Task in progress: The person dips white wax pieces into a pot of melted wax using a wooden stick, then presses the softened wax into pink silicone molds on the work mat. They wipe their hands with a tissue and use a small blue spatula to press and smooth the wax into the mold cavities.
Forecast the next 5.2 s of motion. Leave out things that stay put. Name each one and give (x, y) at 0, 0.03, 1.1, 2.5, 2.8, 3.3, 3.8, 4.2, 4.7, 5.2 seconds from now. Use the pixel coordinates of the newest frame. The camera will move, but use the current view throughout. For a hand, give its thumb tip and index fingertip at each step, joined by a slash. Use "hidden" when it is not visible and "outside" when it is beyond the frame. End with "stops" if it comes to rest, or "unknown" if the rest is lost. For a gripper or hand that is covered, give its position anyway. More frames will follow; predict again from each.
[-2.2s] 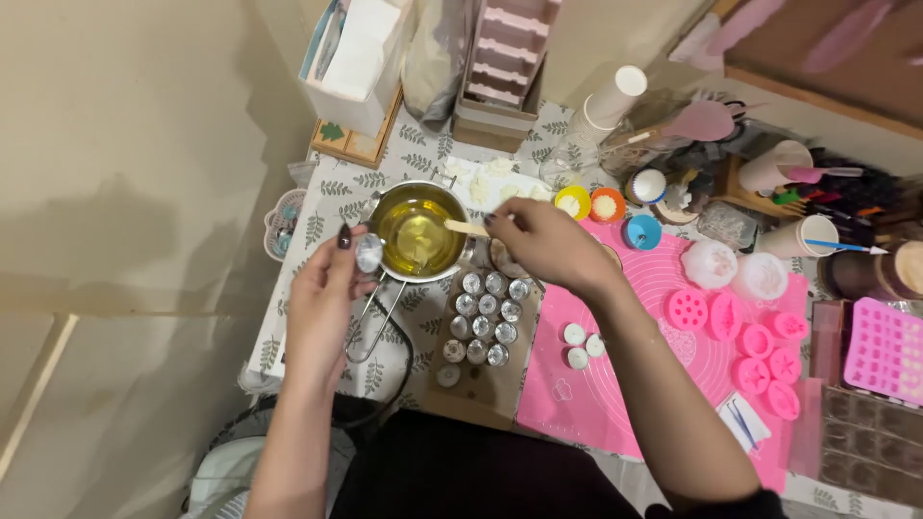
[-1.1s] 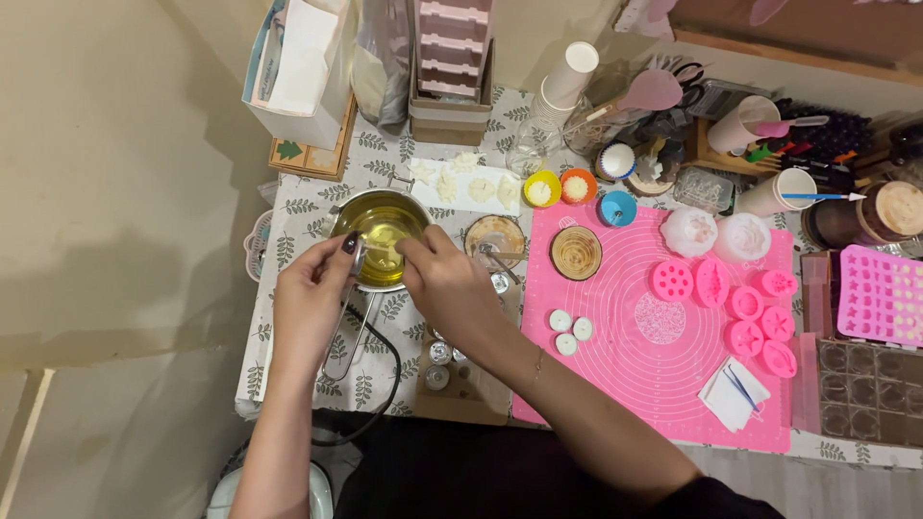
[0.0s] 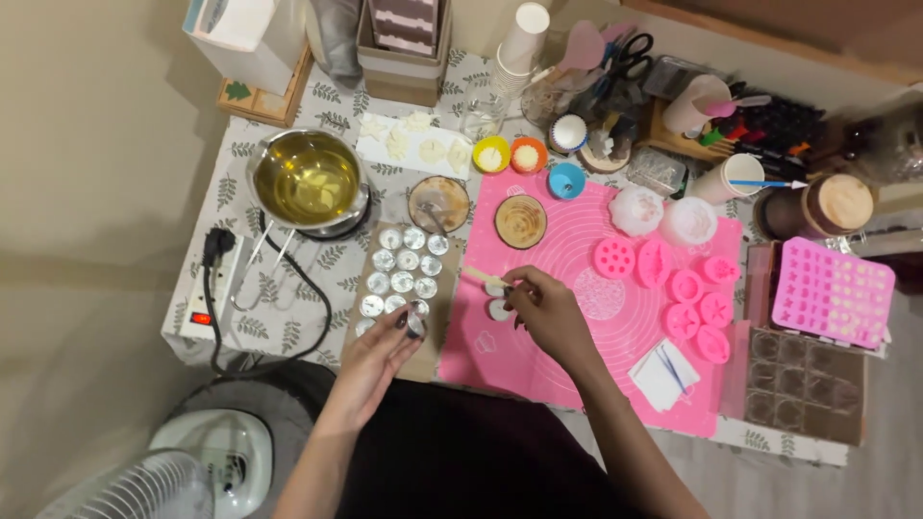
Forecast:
wooden stick: (486, 278) (491, 281) (567, 314) (371, 277) (334, 254) (323, 235) (321, 221) (319, 217) (318, 208) (308, 189)
empty aluminium tealight cup: (414, 323) (416, 329) (396, 333) stops
aluminium tealight cup: (499, 310) (499, 310) (499, 310) (346, 264) (315, 246) (310, 227) (306, 213) (300, 209) (303, 204) (290, 180)
left hand: (398, 328)/(410, 310) (400, 333)/(409, 315) (488, 347)/(468, 325) (357, 284)/(342, 237) (325, 262)/(307, 219) (318, 247)/(312, 202) (316, 234)/(310, 190) (316, 228)/(303, 186) (312, 221)/(302, 185) (302, 199)/(294, 163)
right hand: (512, 293)/(506, 283) (516, 296)/(510, 286) (590, 332)/(581, 321) (393, 290)/(390, 277) (357, 277)/(356, 265) (343, 252)/(338, 237) (343, 237)/(331, 218) (335, 232)/(330, 218) (329, 219)/(326, 213) (319, 195)/(320, 195)

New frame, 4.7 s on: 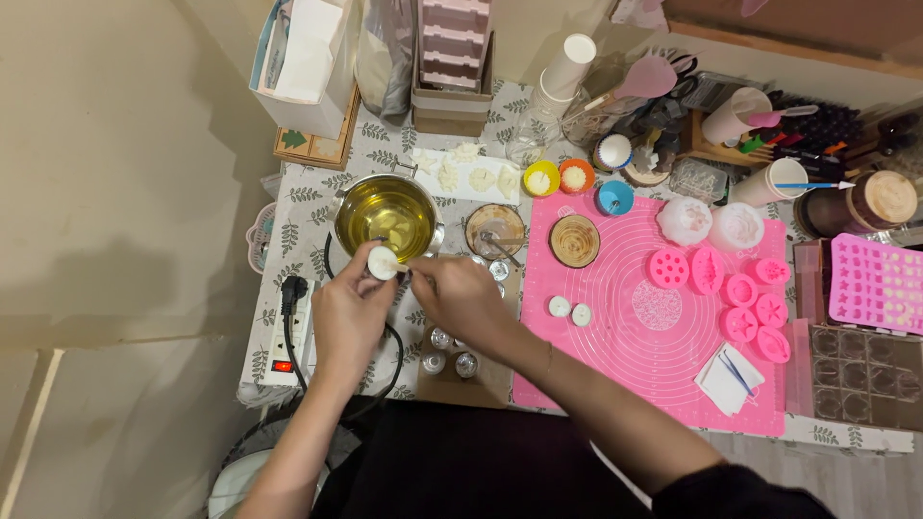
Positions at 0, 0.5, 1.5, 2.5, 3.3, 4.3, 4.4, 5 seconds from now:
wooden stick: (401, 267) (386, 248) (381, 229) (385, 245) (395, 239) (388, 239) (373, 240) (352, 247)
aluminium tealight cup: (382, 262) (367, 241) (366, 235) (368, 242) (371, 234) (331, 239) (309, 238) (284, 238)
left hand: (392, 278)/(377, 244) (380, 258)/(368, 223) (371, 258)/(362, 217) (374, 258)/(366, 221) (380, 253)/(364, 217) (345, 259)/(327, 218) (332, 258)/(308, 216) (308, 255)/(276, 216)
right hand: (414, 276)/(408, 271) (400, 254)/(395, 251) (398, 231)/(400, 237) (400, 241)/(414, 244) (408, 240)/(407, 257) (400, 246)/(386, 227) (379, 247)/(372, 230) (365, 250)/(372, 261)

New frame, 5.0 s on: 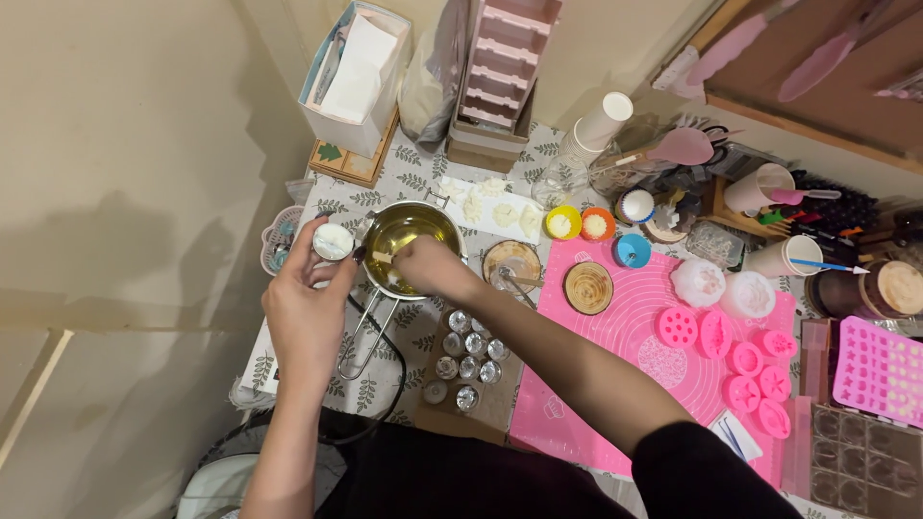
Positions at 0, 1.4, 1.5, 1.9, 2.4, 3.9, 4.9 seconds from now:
wooden stick: (384, 258) (423, 260) (419, 253) (419, 243) (420, 238) (384, 253) (418, 270)
aluminium tealight cup: (332, 242) (405, 251) (403, 246) (398, 240) (400, 241) (324, 277) (389, 270)
left hand: (351, 262)/(327, 220) (415, 264)/(399, 236) (413, 262)/(393, 232) (412, 254)/(390, 228) (411, 257)/(395, 225) (342, 296)/(322, 254) (400, 290)/(386, 245)
right hand: (396, 263)/(400, 275) (442, 280)/(447, 278) (444, 281)/(443, 269) (445, 266)/(434, 235) (443, 262)/(434, 228) (407, 265)/(396, 248) (443, 284)/(425, 260)

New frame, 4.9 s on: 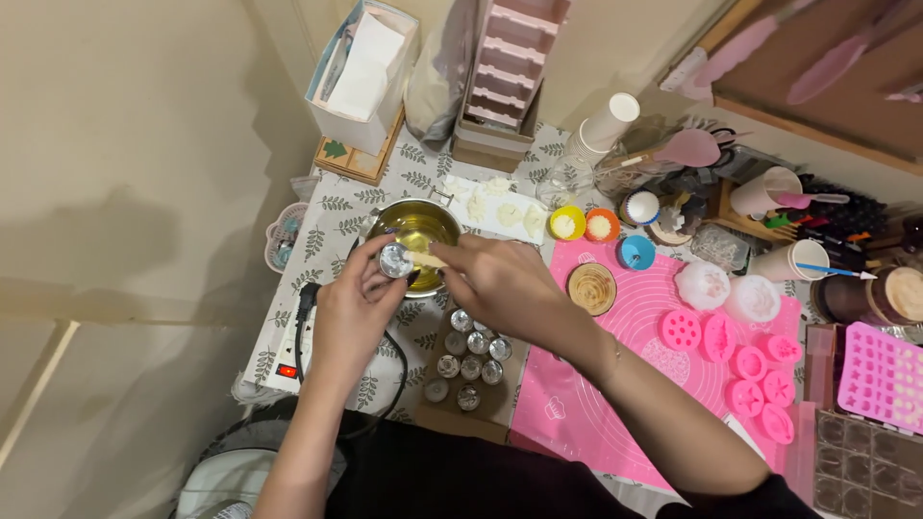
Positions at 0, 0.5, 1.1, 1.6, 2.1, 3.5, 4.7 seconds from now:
wooden stick: (424, 259) (414, 260) (443, 239) (536, 268) (603, 352) hidden (635, 386)
aluminium tealight cup: (394, 261) (403, 266) (378, 272) (472, 376) (484, 408) (493, 405) (493, 405)
left hand: (405, 281)/(392, 236) (407, 288)/(401, 242) (390, 293)/(375, 248) (475, 396)/(465, 357) (488, 429)/(479, 397) (488, 334)/(460, 302) (584, 386)/(577, 357)
right hand: (448, 274)/(431, 250) (429, 275)/(418, 256) (461, 259)/(453, 233) (549, 289)/(541, 276) (620, 375)/(606, 363) (524, 349)/(521, 343) (652, 404)/(642, 390)

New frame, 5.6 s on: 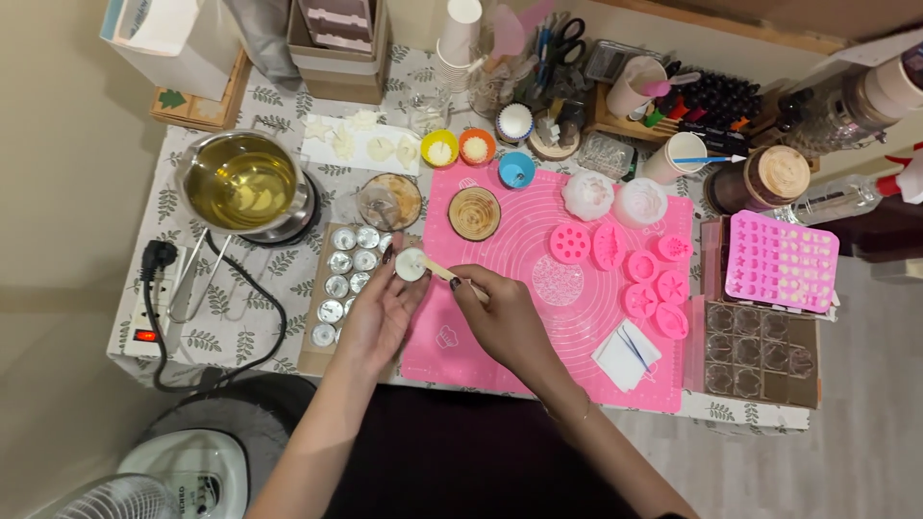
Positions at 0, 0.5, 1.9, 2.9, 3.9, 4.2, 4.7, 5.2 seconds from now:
wooden stick: (446, 274) (393, 271) (399, 270) (408, 249) (357, 249) (261, 228) (245, 199) (233, 176)
aluminium tealight cup: (411, 264) (375, 265) (389, 265) (401, 251) (351, 240) (263, 222) (210, 176) (221, 167)
left hand: (387, 264)/(397, 239) (352, 256)/(381, 241) (372, 254)/(398, 246) (377, 239)/(404, 229) (328, 230)/(356, 216) (234, 213)/(267, 196) (181, 162)/(212, 149) (194, 153)/(228, 145)
right hand: (458, 287)/(452, 278) (406, 286)/(402, 274) (408, 281)/(404, 271) (417, 258)/(419, 263) (371, 254)/(381, 263) (273, 231)/(281, 234) (215, 183)/(223, 188) (245, 175)/(254, 189)

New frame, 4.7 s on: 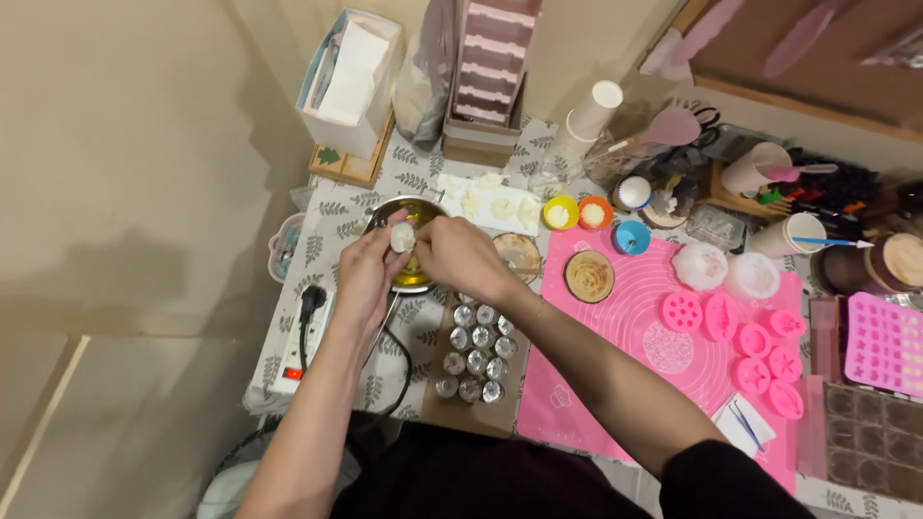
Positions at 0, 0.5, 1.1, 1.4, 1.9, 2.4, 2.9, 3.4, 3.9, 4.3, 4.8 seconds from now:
wooden stick: (441, 262) (419, 238) (423, 234) (426, 229) (428, 237) (437, 234) (399, 271) (425, 221) (427, 248) stops
aluminium tealight cup: (402, 238) (408, 230) (410, 223) (404, 219) (400, 227) (382, 226) (369, 221) (376, 229) (417, 235) (415, 232) (416, 241)
left hand: (384, 225)/(405, 213) (391, 217)/(413, 210) (392, 208)/(418, 202) (385, 208)/(409, 195) (382, 215)/(399, 203) (363, 216)/(379, 204) (347, 210)/(366, 197) (352, 218)/(373, 204) (398, 220)/(420, 208) stops
right hand: (420, 247)/(418, 250) (433, 238)/(431, 250) (435, 236)/(430, 250) (430, 233)/(433, 233) (427, 244)/(410, 219) (448, 242)/(442, 229) (408, 270)/(413, 271) (443, 230)/(444, 237) (443, 252)/(445, 263) stops

